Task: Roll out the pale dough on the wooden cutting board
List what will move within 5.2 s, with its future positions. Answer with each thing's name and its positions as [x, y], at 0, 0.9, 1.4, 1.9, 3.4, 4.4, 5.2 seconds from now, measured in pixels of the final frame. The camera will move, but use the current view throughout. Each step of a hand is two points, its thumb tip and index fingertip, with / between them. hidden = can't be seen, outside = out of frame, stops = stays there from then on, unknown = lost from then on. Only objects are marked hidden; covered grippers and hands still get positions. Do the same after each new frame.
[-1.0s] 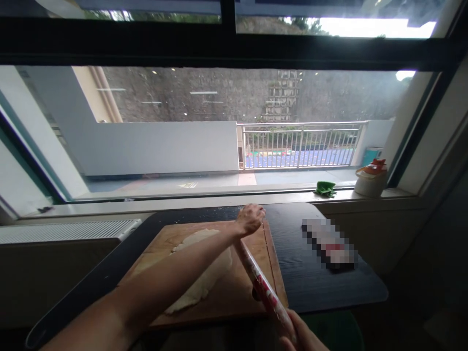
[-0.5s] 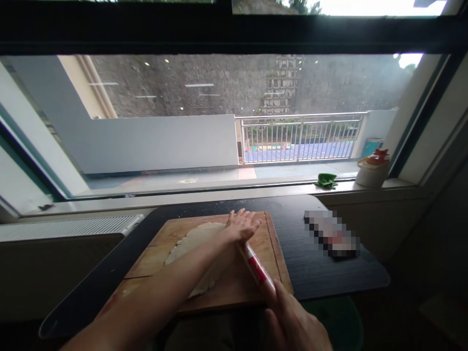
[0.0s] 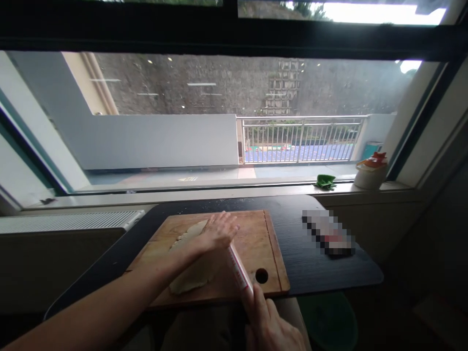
wooden rolling pin with red and white label: [241, 274] [243, 275] [244, 278] [206, 281] [189, 298] [196, 267] [191, 267]
left hand: [240, 226]/[238, 218] [244, 228]/[241, 219] [253, 226]/[251, 218] [177, 254]/[188, 245] [156, 294]/[161, 271] [165, 257]/[171, 244] [163, 255]/[170, 245]

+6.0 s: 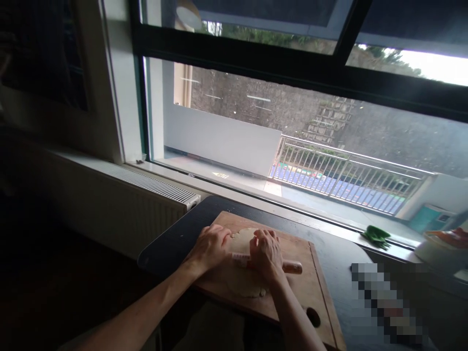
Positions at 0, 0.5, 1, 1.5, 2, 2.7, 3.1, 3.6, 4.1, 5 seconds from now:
wooden rolling pin with red and white label: [250, 261] [252, 251] [250, 256] [248, 242] [245, 236] [236, 233] [243, 240] [236, 232] [243, 238] [241, 237]
left hand: [229, 237]/[232, 240] [235, 224]/[232, 228] [230, 233]/[228, 238] [229, 223]/[227, 230] [231, 224]/[230, 230] [229, 235]/[230, 236] [234, 245]/[238, 236] [231, 236]/[230, 237] [235, 242]/[237, 234] [233, 240]/[238, 233]
right hand: [257, 238]/[253, 236] [257, 228]/[254, 231] [254, 238]/[254, 234] [251, 221]/[251, 222] [245, 218]/[246, 218] [233, 211]/[233, 209] [248, 218]/[246, 220] [236, 207]/[237, 210] [249, 217]/[249, 222] [249, 220]/[250, 225]

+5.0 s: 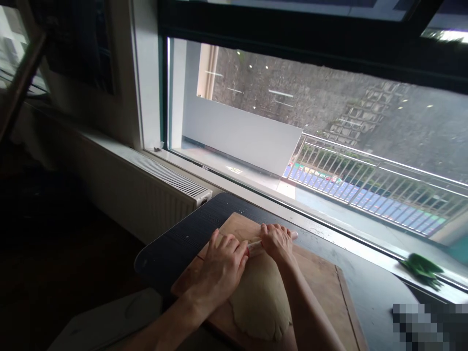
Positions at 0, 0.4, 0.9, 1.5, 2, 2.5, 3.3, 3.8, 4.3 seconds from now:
wooden rolling pin with red and white label: [255, 249] [261, 244] [261, 237] stops
left hand: [246, 254]/[252, 244] [252, 231]/[247, 235] [248, 217]/[244, 217] [250, 219]/[247, 217] [254, 220]/[248, 223] [254, 217]/[248, 215] [252, 221]/[245, 217] [253, 213]/[247, 209] [252, 219]/[245, 217]
right hand: [265, 228]/[265, 234] [270, 234]/[269, 238] [267, 222]/[268, 227] [276, 226]/[277, 230] [277, 228]/[277, 234] [279, 219]/[277, 230] [279, 228]/[279, 233] [278, 218]/[278, 223] [279, 225]/[280, 229]

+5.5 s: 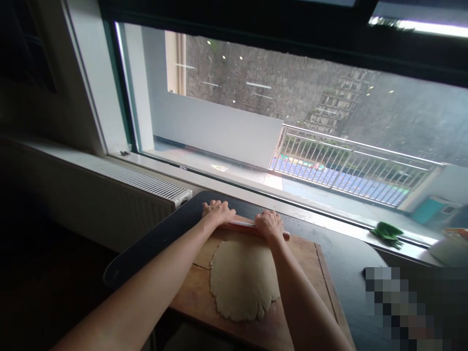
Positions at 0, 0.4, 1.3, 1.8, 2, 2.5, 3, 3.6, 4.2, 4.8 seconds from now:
right hand: [261, 215]/[263, 217] [261, 214]/[263, 218] [262, 216]/[263, 220] [261, 213]/[263, 215] [261, 210]/[263, 212] [263, 220]/[263, 225] [270, 221]/[269, 225] [269, 225]/[269, 231] [269, 216]/[270, 220] [269, 227]/[269, 233]

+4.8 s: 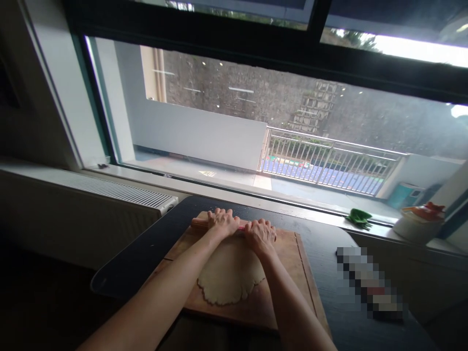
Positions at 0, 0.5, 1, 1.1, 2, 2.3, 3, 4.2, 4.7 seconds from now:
left hand: [236, 217]/[231, 217] [239, 208]/[235, 205] [239, 211]/[234, 210] [238, 214]/[233, 214] [241, 207]/[236, 204] [239, 211]/[234, 209] [239, 210]/[234, 210] [235, 208]/[231, 205] [233, 210]/[228, 210]
right hand: [251, 223]/[253, 229] [252, 214]/[253, 217] [252, 215]/[253, 219] [251, 219]/[253, 224] [252, 212]/[255, 214] stops

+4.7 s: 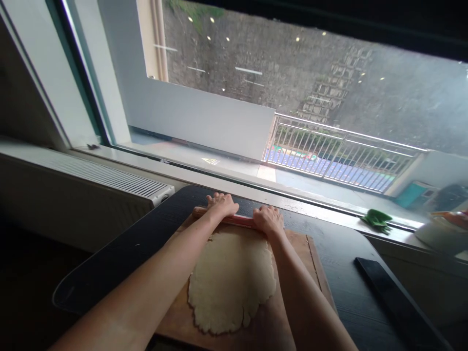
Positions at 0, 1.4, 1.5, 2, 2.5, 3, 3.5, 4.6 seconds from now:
wooden rolling pin with red and white label: [237, 220] [238, 221] [237, 224] [229, 228] [233, 223] [236, 230] [243, 224] [239, 223]
left hand: [236, 205]/[230, 204] [237, 207]/[231, 207] [235, 212]/[230, 212] [245, 218]/[242, 215] [245, 211]/[242, 208] [249, 220]/[247, 217] [259, 208]/[255, 206] [257, 210]/[254, 204]
right hand: [258, 210]/[260, 213] [260, 215]/[260, 217] [262, 221]/[261, 219] [262, 214]/[259, 208] [259, 216]/[260, 214] [266, 236]/[263, 228] [272, 227]/[268, 225] [273, 217]/[272, 217]

